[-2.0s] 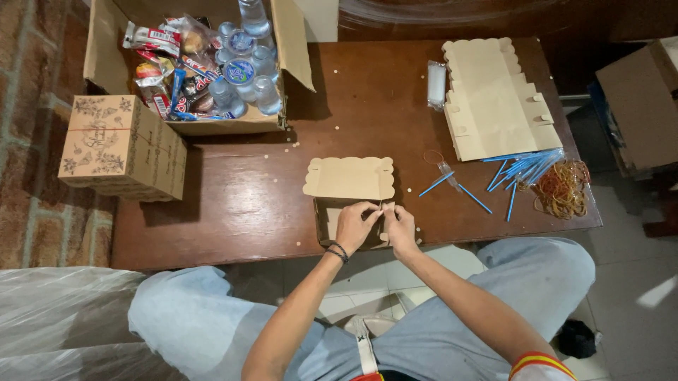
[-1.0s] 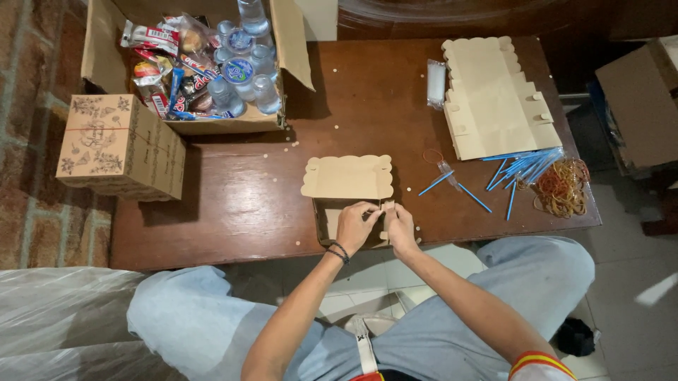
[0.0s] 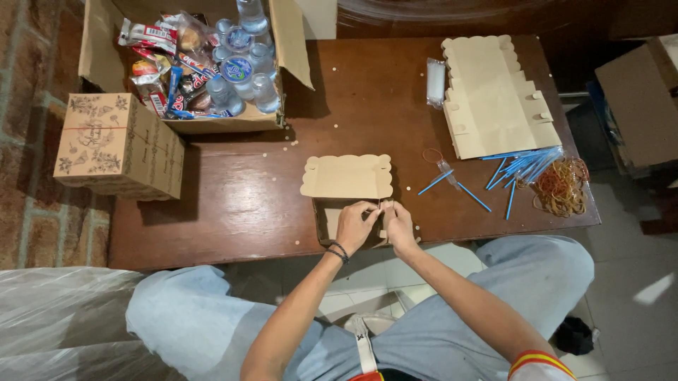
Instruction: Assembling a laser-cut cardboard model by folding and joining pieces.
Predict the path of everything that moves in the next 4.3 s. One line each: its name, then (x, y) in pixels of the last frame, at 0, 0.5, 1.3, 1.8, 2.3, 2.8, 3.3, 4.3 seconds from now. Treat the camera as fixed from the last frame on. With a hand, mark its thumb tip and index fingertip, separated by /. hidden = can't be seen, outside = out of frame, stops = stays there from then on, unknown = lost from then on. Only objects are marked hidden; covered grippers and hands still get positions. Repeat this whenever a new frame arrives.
small cardboard box with scalloped lid: (350, 198) (350, 198) (348, 198) (349, 197) (348, 197) (349, 200) (356, 195) (365, 193)
left hand: (379, 211)/(380, 210) (374, 207)/(378, 205) (376, 207)/(377, 207) (369, 208)/(373, 210) (369, 208)/(372, 209) (375, 214)/(376, 211) (354, 219)/(353, 211) (346, 221)/(334, 213)
right hand: (389, 202)/(380, 210) (387, 204)/(380, 211) (383, 204)/(377, 213) (374, 211)/(385, 213) (377, 208)/(383, 209) (381, 207)/(389, 215) (383, 198)/(395, 204) (365, 209)/(365, 201)

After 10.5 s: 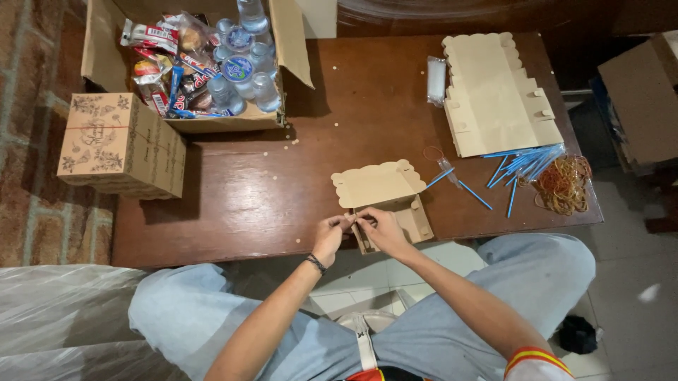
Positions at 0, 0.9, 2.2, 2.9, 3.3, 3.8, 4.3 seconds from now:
small cardboard box with scalloped lid: (383, 203) (383, 202) (380, 204) (363, 198) (366, 198) (364, 194) (366, 200)
left hand: (354, 217)/(354, 222) (351, 217)/(353, 217) (349, 217)/(346, 229) (335, 205)/(330, 215) (342, 197)/(323, 193) (333, 194)/(325, 181) (332, 187)/(324, 171)
right hand: (358, 220)/(355, 217) (361, 217)/(359, 214) (357, 222)/(352, 218) (377, 204)/(368, 195) (409, 185)/(418, 172) (393, 188)/(394, 176) (393, 181)/(398, 171)

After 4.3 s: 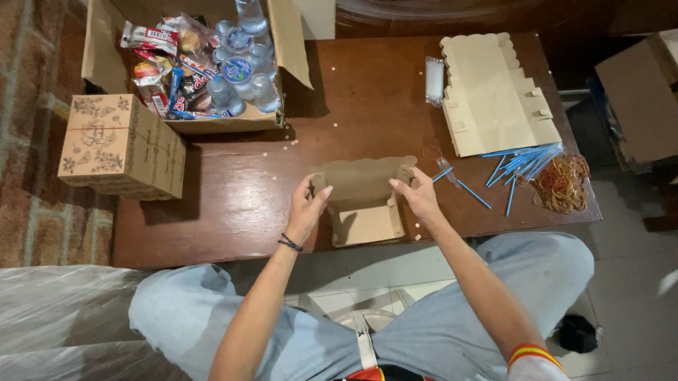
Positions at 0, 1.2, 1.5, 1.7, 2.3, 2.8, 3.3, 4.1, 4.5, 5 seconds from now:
small cardboard box with scalloped lid: (364, 200) (364, 205) (364, 205) (365, 202) (391, 205) (382, 205) (367, 204) (358, 196) (359, 192) (362, 190)
left hand: (331, 187)/(323, 172) (327, 185)/(325, 168) (327, 185)/(330, 177) (332, 187)/(336, 180) (350, 210)/(360, 197) (344, 207)/(353, 199) (330, 198)/(341, 194) (306, 195)/(325, 186) (313, 192)/(323, 184) (324, 190)/(329, 183)
right hand: (392, 181)/(396, 171) (392, 181)/(396, 159) (395, 178)/(398, 157) (396, 176)/(405, 156) (358, 207)/(358, 200) (363, 203)/(364, 200) (375, 193)/(376, 192) (395, 181)/(392, 179) (394, 180)/(393, 177) (369, 194)/(372, 204)

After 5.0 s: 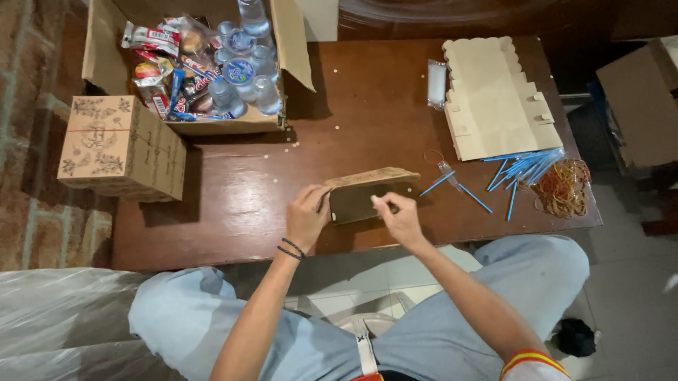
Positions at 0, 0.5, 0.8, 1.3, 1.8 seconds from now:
small cardboard box with scalloped lid: (366, 195) (387, 192) (392, 187) stops
left hand: (327, 194)/(332, 187) (343, 211)/(352, 209) (349, 214)/(359, 211) (352, 217)/(358, 209) (352, 213)/(355, 207)
right hand: (372, 199)/(375, 209) (370, 201)/(368, 184) (370, 206)/(373, 186) (368, 209)/(370, 196) (369, 205)/(370, 205)

